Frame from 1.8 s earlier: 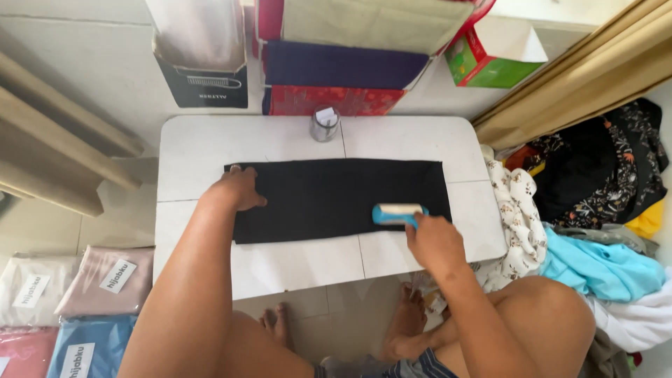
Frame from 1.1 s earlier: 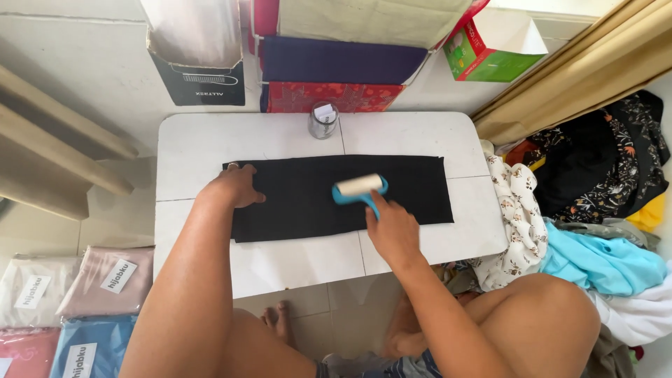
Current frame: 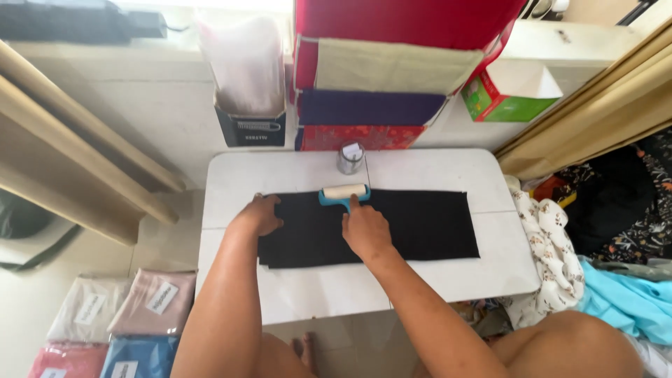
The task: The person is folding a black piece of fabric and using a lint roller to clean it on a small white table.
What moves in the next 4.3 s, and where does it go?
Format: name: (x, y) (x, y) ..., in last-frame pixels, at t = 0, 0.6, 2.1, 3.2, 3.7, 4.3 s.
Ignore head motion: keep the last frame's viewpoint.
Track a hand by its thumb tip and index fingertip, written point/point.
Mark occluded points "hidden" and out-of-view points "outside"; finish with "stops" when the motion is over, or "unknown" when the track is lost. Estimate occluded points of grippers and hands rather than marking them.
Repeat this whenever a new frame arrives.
black fabric: (365, 226) (365, 226) (365, 226) (365, 226) (379, 229) (394, 201)
blue lint roller: (345, 197) (333, 250) (290, 220) (531, 95) (551, 103) (551, 103)
left hand: (283, 223)/(276, 202) (263, 217)/(273, 198) (249, 199)/(257, 188) (293, 213)/(298, 181) (297, 213)/(301, 201) (288, 199)/(289, 186)
right hand: (349, 217)/(355, 201) (342, 275)/(348, 252) (282, 248)/(298, 226) (540, 96)/(558, 71) (441, 217)/(433, 197) (489, 184)/(486, 175)

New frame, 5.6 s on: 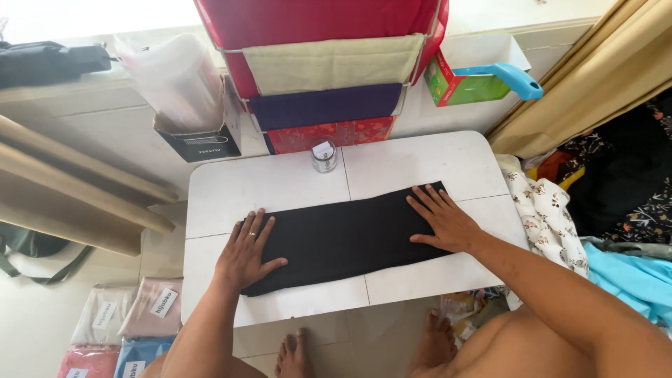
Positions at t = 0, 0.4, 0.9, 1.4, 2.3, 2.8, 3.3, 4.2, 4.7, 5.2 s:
blue lint roller: (499, 73) (499, 73) (499, 73) (541, 15) (402, 204) (449, 192) (456, 193) (437, 217) (434, 239) (385, 197)
left hand: (289, 258)/(271, 221) (290, 260)/(266, 219) (288, 236)/(270, 196) (325, 251)/(320, 223) (286, 264)/(301, 215) (287, 265)/(299, 217) (286, 268)/(291, 219) (288, 266)/(283, 225) (288, 267)/(283, 227) (278, 269)/(281, 231)
right hand: (409, 240)/(408, 199) (411, 241)/(410, 198) (472, 135)/(499, 116) (544, 46)/(570, 10) (424, 204)/(410, 193) (477, 193)/(461, 181) (484, 191)/(467, 180) (454, 217)/(456, 211) (456, 238)/(456, 232) (397, 213)/(397, 199)

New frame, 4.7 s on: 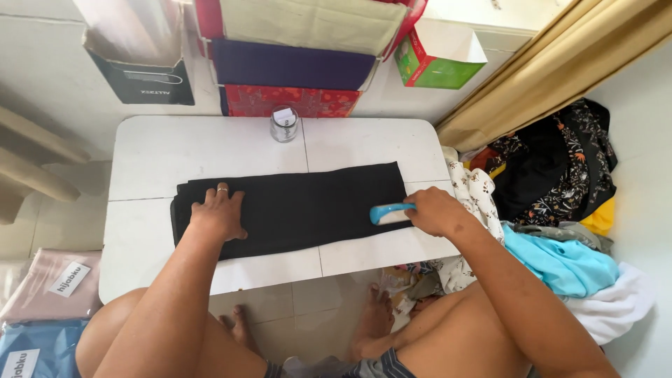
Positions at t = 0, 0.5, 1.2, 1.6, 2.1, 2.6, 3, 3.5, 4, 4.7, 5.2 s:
blue lint roller: (393, 212) (351, 169) (353, 221) (320, 204) (316, 234) (318, 240) (288, 189) (284, 242) (286, 248) (255, 251) (252, 249)
left hand: (242, 236)/(239, 195) (232, 238)/(236, 199) (238, 236)/(236, 204) (234, 237)/(225, 208) (233, 238)/(226, 213) (231, 237)/(222, 228) (224, 242)/(217, 228) (215, 227)/(218, 209) (199, 236)/(203, 237) (192, 211)/(201, 201) (180, 204)/(188, 193)
right hand: (414, 211)/(411, 207) (362, 186)/(361, 173) (363, 239)/(363, 226) (329, 225)/(329, 210) (321, 257)/(326, 241) (325, 267)/(330, 245) (293, 212)/(298, 195) (292, 268)/(295, 248) (294, 273)/(298, 250) (260, 283)/(266, 258) (257, 281)/(265, 252)

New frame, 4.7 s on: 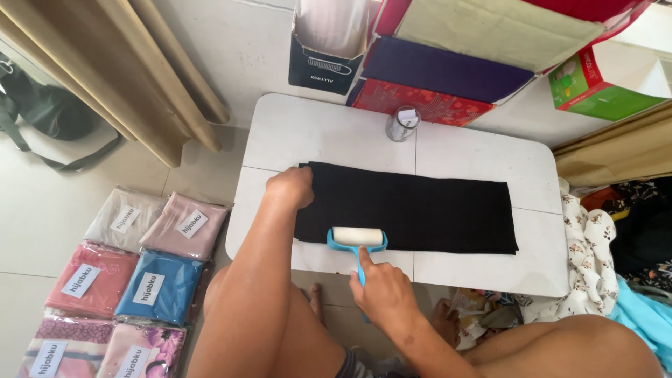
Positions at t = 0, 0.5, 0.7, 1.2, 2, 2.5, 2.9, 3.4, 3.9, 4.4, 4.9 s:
black fabric: (404, 210) (404, 210) (404, 210) (404, 210) (404, 210) (404, 210) (404, 210) (399, 209) (414, 208) (421, 214) (440, 220)
blue lint roller: (357, 244) (353, 241) (345, 229) (327, 192) (388, 198) (632, 71) (629, 91) stops
left hand: (298, 191)/(304, 183) (290, 183)/(297, 174) (292, 182)/(296, 173) (285, 171)/(289, 159) (296, 189)/(303, 173) (310, 207)/(308, 185) (304, 207)/(300, 180) (316, 206)/(307, 179) (344, 216)/(341, 189) (471, 193)/(445, 169) (445, 179)/(424, 172)
right hand: (358, 275)/(363, 252) (354, 273)/(363, 246) (350, 258)/(356, 234) (320, 222)/(331, 201) (403, 232)/(403, 203) (657, 85)/(660, 69) outside (485, 198)/(501, 196) (489, 195)/(500, 191) (523, 202)/(539, 192) (482, 175)/(495, 153)

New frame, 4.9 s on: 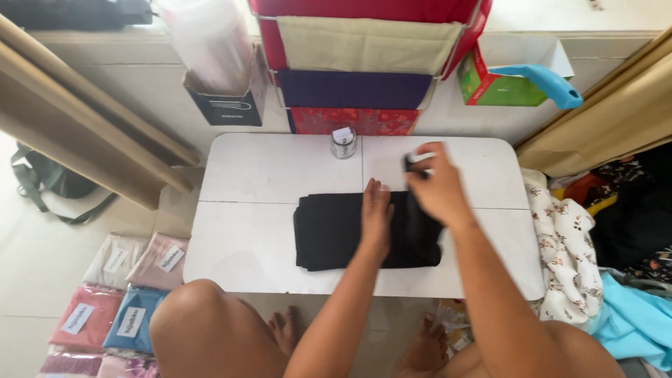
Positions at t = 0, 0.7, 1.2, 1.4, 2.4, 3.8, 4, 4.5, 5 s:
black fabric: (362, 229) (350, 225) (355, 214) stops
blue lint roller: (533, 77) (533, 77) (533, 77) (533, 77) (564, 20) (333, 195) (340, 192) (313, 201) (393, 186)
left hand: (380, 187)/(370, 181) (316, 205)/(309, 197) (353, 241)/(337, 205) (354, 241)/(328, 203) (323, 212)/(328, 191) (312, 236)/(304, 199) (304, 228)/(296, 195) (285, 209)/(289, 182) (313, 236)/(316, 203)
right hand: (410, 178)/(419, 155) (368, 202)/(378, 188) (358, 235)/(373, 197) (356, 236)/(370, 195) (571, 48)/(613, 15) (348, 190)/(336, 183) (352, 186)/(341, 180) (328, 196)/(317, 187) (411, 185)/(400, 174)

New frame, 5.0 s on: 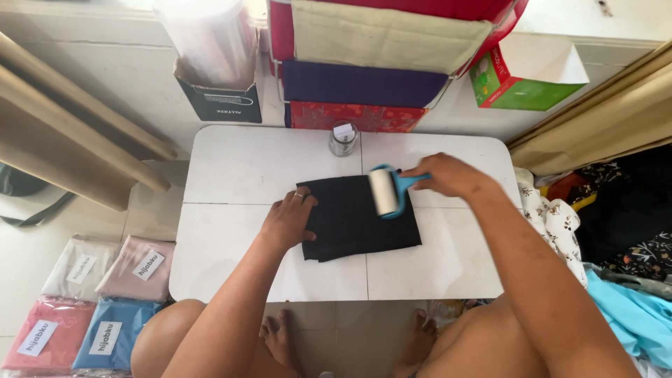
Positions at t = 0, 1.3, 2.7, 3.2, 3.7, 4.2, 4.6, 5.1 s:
blue lint roller: (393, 188) (390, 220) (322, 241) (356, 192) (309, 203) (421, 182) (402, 229) (401, 216)
left hand: (309, 239)/(312, 204) (314, 251)/(316, 202) (286, 220)/(285, 206) (282, 217)/(279, 203) (271, 211)/(275, 196) (318, 238)/(321, 195) (322, 238)/(320, 206) (321, 245)/(318, 215)
right hand: (415, 188)/(403, 176) (416, 224)/(401, 214) (344, 240)/(329, 231) (374, 189)/(362, 181) (331, 198)/(317, 190) (448, 181)/(433, 170) (425, 225)/(422, 217) (425, 213)/(426, 213)

